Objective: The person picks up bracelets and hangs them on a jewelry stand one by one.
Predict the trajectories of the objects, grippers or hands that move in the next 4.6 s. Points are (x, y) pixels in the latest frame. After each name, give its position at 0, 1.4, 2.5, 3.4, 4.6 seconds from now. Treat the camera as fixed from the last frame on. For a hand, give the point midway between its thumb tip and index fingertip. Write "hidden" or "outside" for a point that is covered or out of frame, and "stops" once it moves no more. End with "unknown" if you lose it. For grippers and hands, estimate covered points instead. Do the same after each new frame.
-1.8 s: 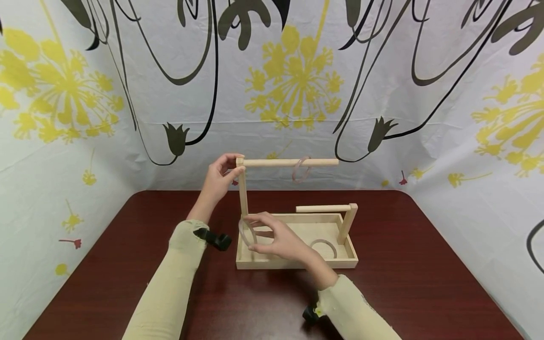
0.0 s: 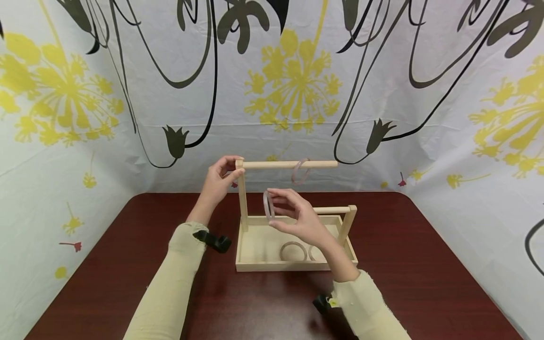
pale pink translucent bracelet: (268, 206) (292, 193) (307, 191) (320, 184) (334, 173)
right hand: (274, 206) (297, 194) (313, 191) (326, 184) (340, 173)

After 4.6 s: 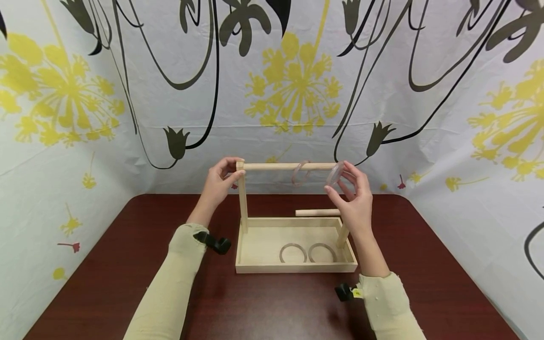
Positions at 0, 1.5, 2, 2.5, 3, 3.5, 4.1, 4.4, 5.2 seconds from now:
pale pink translucent bracelet: (334, 175) (331, 171) (328, 170) (324, 172) (321, 173) stops

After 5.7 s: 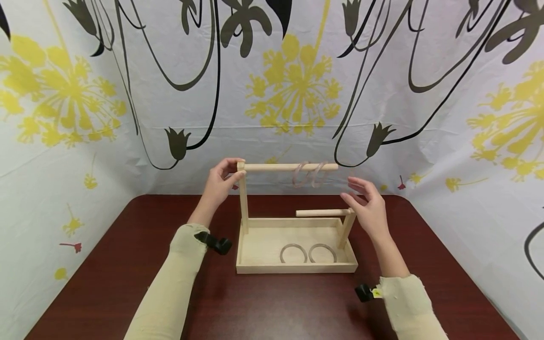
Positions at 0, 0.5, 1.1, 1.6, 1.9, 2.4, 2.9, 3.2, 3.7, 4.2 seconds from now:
right hand: (351, 186) (354, 195) (356, 202) (355, 207) stops

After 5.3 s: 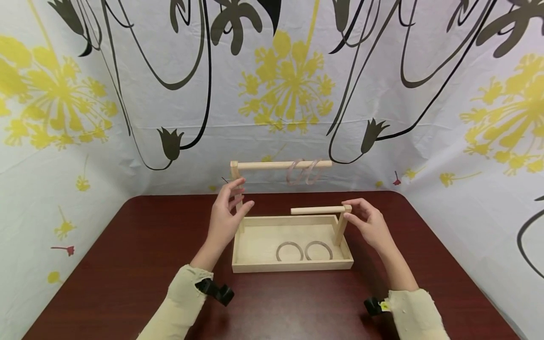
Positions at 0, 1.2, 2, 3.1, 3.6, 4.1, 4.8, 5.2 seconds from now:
left hand: (254, 190) (269, 212) (279, 226) (289, 244) (290, 248) (292, 250) (292, 249) (290, 243)

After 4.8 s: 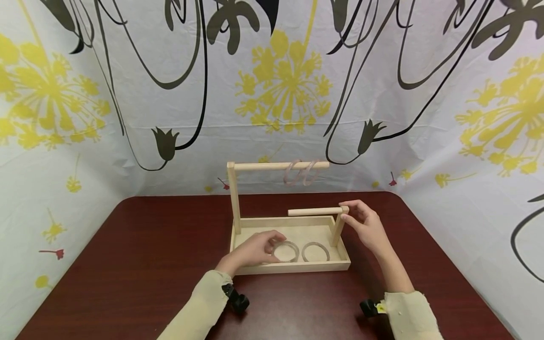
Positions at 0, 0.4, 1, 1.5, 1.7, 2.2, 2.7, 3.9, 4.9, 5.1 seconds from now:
gray translucent bracelet: (286, 252) (284, 245) (279, 239) (278, 236) (278, 235) (277, 231) (278, 228) (283, 219) (289, 217) (290, 217)
left hand: (289, 250) (287, 245) (284, 236) (284, 235) (284, 234) (284, 231) (284, 227) (289, 218) (295, 216) (297, 216)

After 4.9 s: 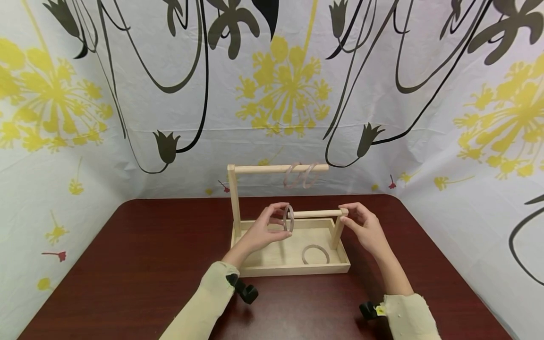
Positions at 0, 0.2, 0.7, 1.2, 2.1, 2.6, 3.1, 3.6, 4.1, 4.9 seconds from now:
gray translucent bracelet: (289, 219) (290, 219) (293, 219) (296, 219) (303, 220) (305, 220) stops
left hand: (295, 218) (296, 218) (299, 218) (303, 217) (308, 219) (311, 219) (310, 220) (308, 222) (302, 224) (305, 235)

